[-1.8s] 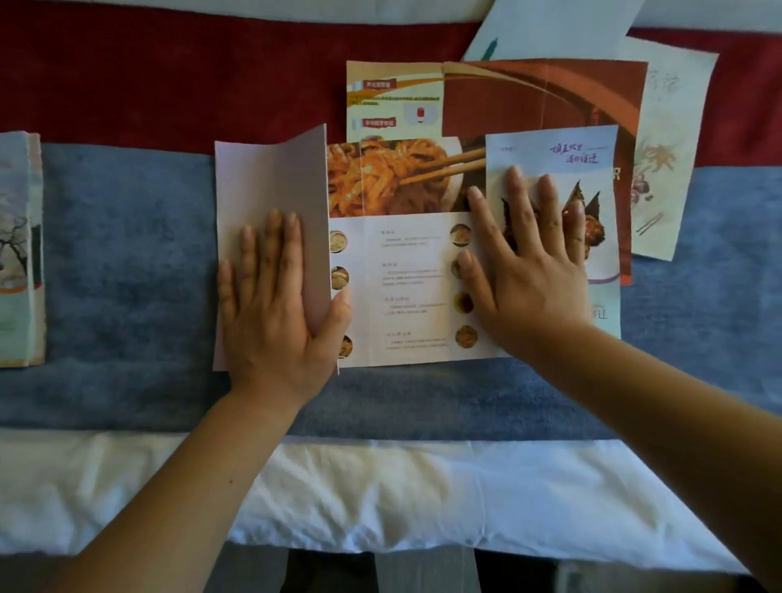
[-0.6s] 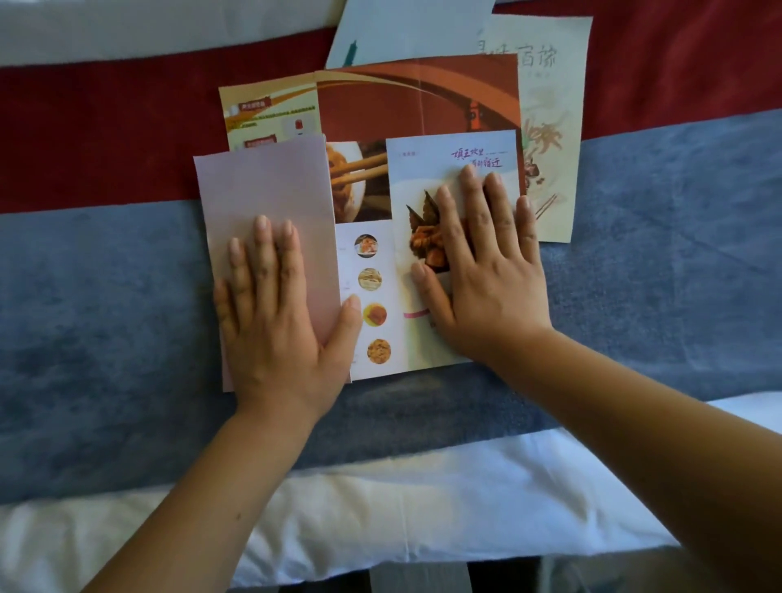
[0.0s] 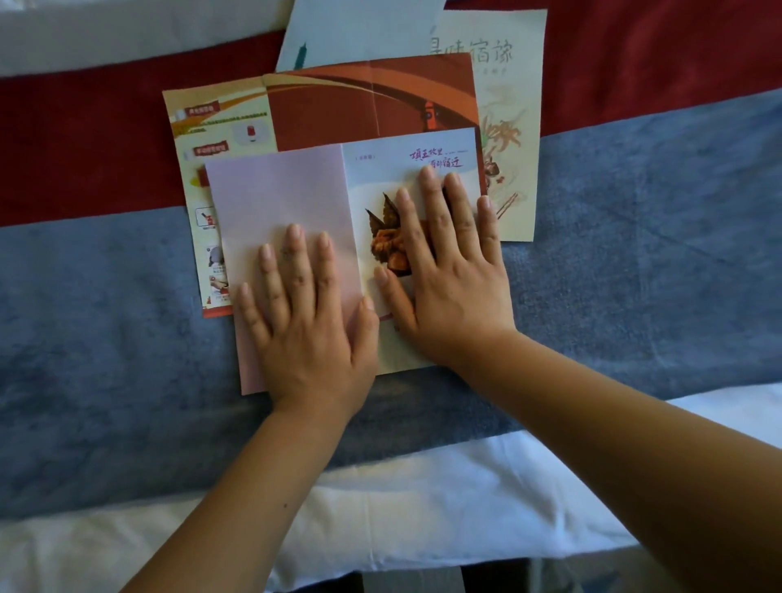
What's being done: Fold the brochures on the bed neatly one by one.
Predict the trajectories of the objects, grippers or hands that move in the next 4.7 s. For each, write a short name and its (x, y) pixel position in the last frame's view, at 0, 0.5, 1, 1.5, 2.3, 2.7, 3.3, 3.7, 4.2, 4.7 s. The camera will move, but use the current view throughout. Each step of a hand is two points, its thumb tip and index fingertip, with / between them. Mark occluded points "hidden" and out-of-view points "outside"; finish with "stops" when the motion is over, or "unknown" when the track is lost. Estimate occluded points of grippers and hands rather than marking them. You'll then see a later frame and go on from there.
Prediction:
food brochure with crab cover: (354, 259) (330, 273) (206, 298) (198, 303) (34, 305) (50, 314) outside outside outside outside
left hand: (360, 299)/(313, 237) (322, 313)/(276, 251) (182, 352)/(84, 290) (155, 362)/(103, 296) outside (42, 420)/outside outside outside outside outside
right hand: (385, 262)/(412, 184) (341, 274)/(366, 198) (189, 304)/(203, 228) (164, 307)/(166, 243) outside outside outside outside outside outside

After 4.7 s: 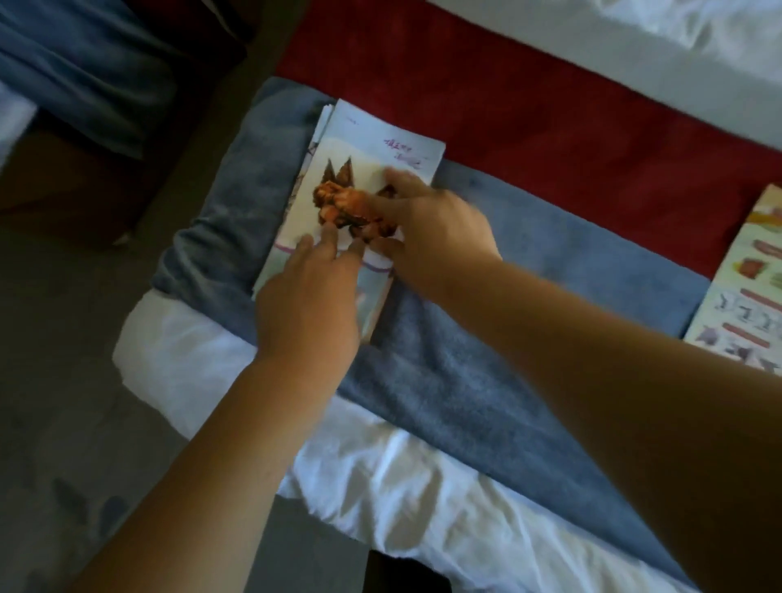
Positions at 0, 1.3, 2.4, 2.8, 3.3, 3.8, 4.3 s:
food brochure with crab cover: (351, 214) (331, 214) stops
red fire safety brochure: (745, 293) (645, 343) (621, 346) (566, 313) (544, 306) (575, 322) (670, 351)
left hand: (359, 288)/(358, 231) (768, 447)/(763, 367) (687, 376)/(681, 312) (581, 330)/(574, 239) (563, 351)/(559, 290) (642, 403)/(612, 319) outside/(728, 345)
right hand: (374, 232)/(357, 179) outside (702, 383)/(745, 322) (603, 339)/(643, 274) (576, 322)/(592, 260) (644, 353)/(677, 289) outside

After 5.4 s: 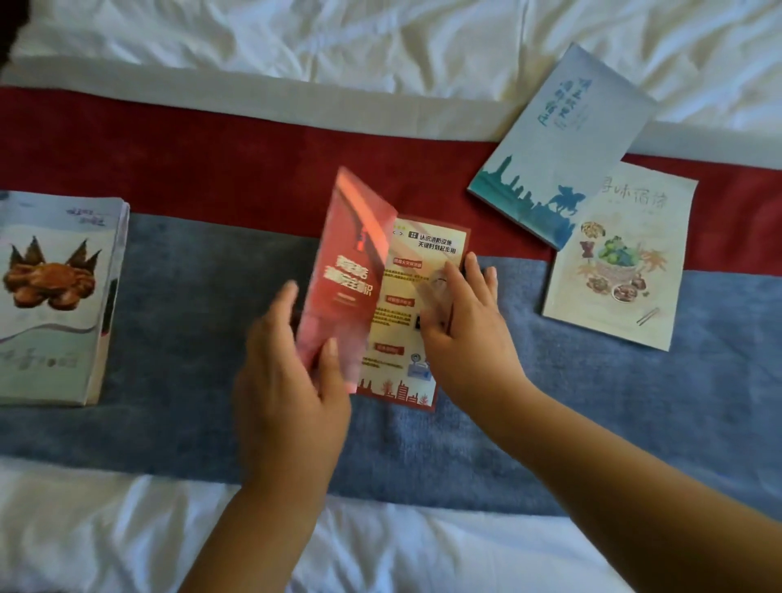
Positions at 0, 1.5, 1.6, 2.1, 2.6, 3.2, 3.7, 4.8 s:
red fire safety brochure: (385, 300) (245, 292) (259, 298) (282, 289) outside outside outside hidden
white and teal brochure sleeve: (562, 144) (562, 144) (562, 144) (562, 144) (562, 144) hidden hidden (542, 154)
cream illustrated booklet: (621, 254) (621, 254) (621, 254) (621, 254) hidden hidden hidden (598, 257)
left hand: (329, 335)/(297, 287) (300, 347)/(279, 287) (334, 350)/(320, 302) (358, 363)/(330, 308) (165, 378)/(111, 302) (29, 357)/(40, 340) (84, 372)/(54, 306) (582, 263)/(560, 191)
right hand: (427, 302)/(450, 251) (338, 329)/(344, 277) (373, 320)/(382, 269) (367, 315)/(380, 261) (167, 300)/(134, 230) (69, 323)/(48, 252) (90, 323)/(79, 247) (592, 285)/(614, 233)

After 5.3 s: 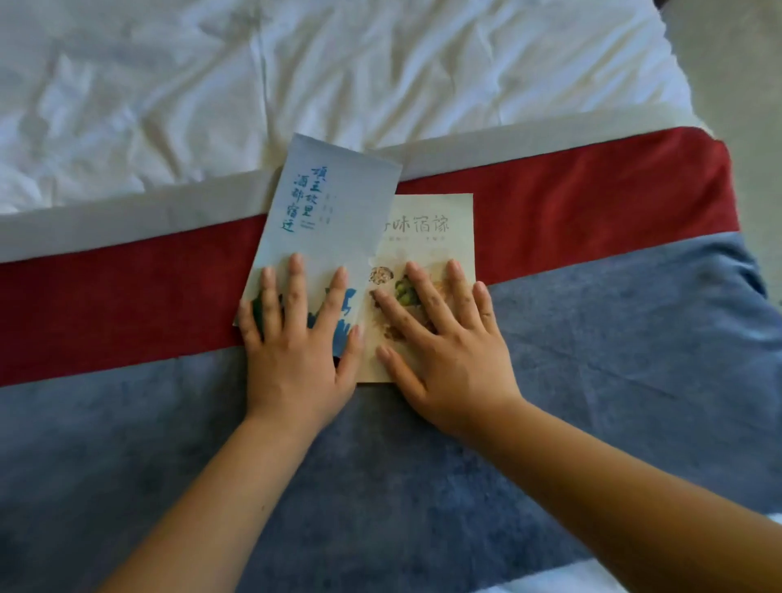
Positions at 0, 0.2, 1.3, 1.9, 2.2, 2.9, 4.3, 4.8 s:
white and teal brochure sleeve: (320, 245) (282, 298) (76, 422) (49, 423) (57, 420) (74, 421) (61, 418) (76, 418)
cream illustrated booklet: (418, 287) (379, 309) (160, 422) (110, 435) (91, 432) (139, 413) (203, 371) (179, 401)
left hand: (353, 330)/(335, 274) (328, 382)/(306, 325) (199, 480)/(160, 419) (177, 467)/(124, 420) (172, 470)/(127, 421) (184, 462)/(152, 416) (152, 460)/(112, 412) (191, 452)/(127, 412)
right hand: (387, 347)/(387, 287) (367, 364)/(368, 302) (218, 488)/(223, 401) (167, 450)/(210, 341) (154, 435)/(202, 339) (210, 445)/(252, 349) (290, 399)/(313, 328) (264, 426)/(311, 339)

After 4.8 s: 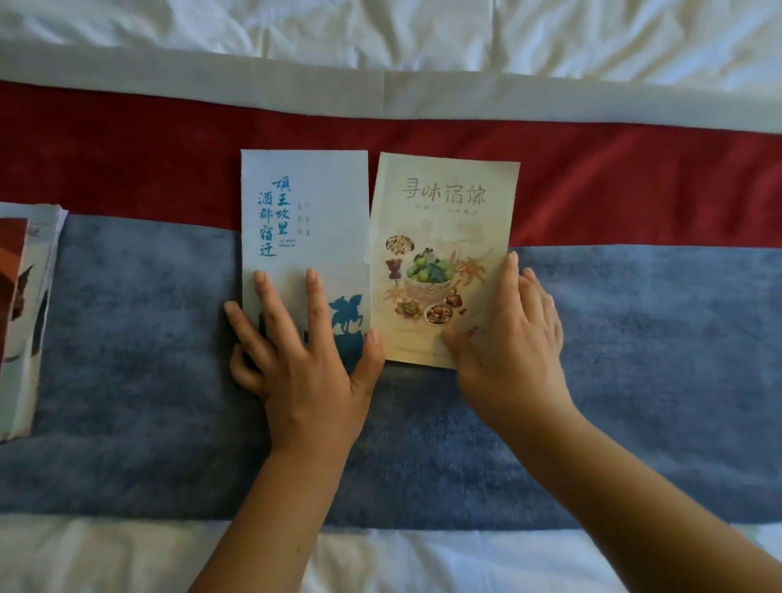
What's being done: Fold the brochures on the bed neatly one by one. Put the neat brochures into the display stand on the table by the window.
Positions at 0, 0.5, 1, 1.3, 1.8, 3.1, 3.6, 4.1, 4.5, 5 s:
white and teal brochure sleeve: (305, 259) (309, 262) (299, 257) (285, 252) outside outside outside outside outside hidden
cream illustrated booklet: (440, 260) (414, 266) (368, 239) (347, 232) (51, 268) (1, 230) outside (10, 230) hidden hidden
left hand: (370, 332)/(307, 279) (379, 341)/(321, 279) (358, 342)/(311, 285) (336, 350)/(288, 284) (53, 408)/outside outside outside outside outside unknown
right hand: (446, 325)/(517, 251) (430, 334)/(462, 270) (379, 338)/(379, 257) (378, 353)/(349, 254) (78, 376)/(53, 307) (7, 327)/(30, 241) outside/(17, 274) (12, 288)/(44, 233) outside unknown

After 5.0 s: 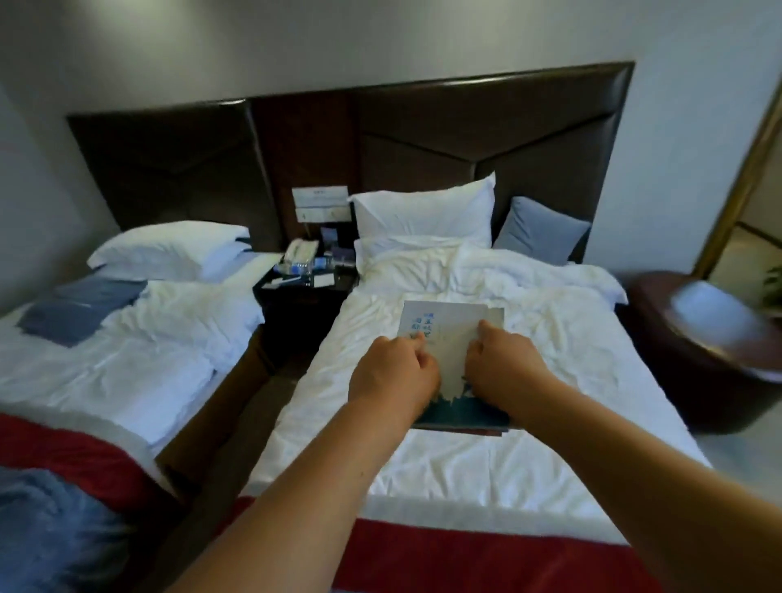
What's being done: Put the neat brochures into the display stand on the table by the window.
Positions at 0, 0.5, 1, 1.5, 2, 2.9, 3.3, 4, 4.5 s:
white and teal brochure sleeve: (450, 364) outside hidden hidden hidden hidden hidden hidden hidden
left hand: (424, 349)/(425, 327) outside unknown
right hand: (474, 342)/(477, 330) outside unknown

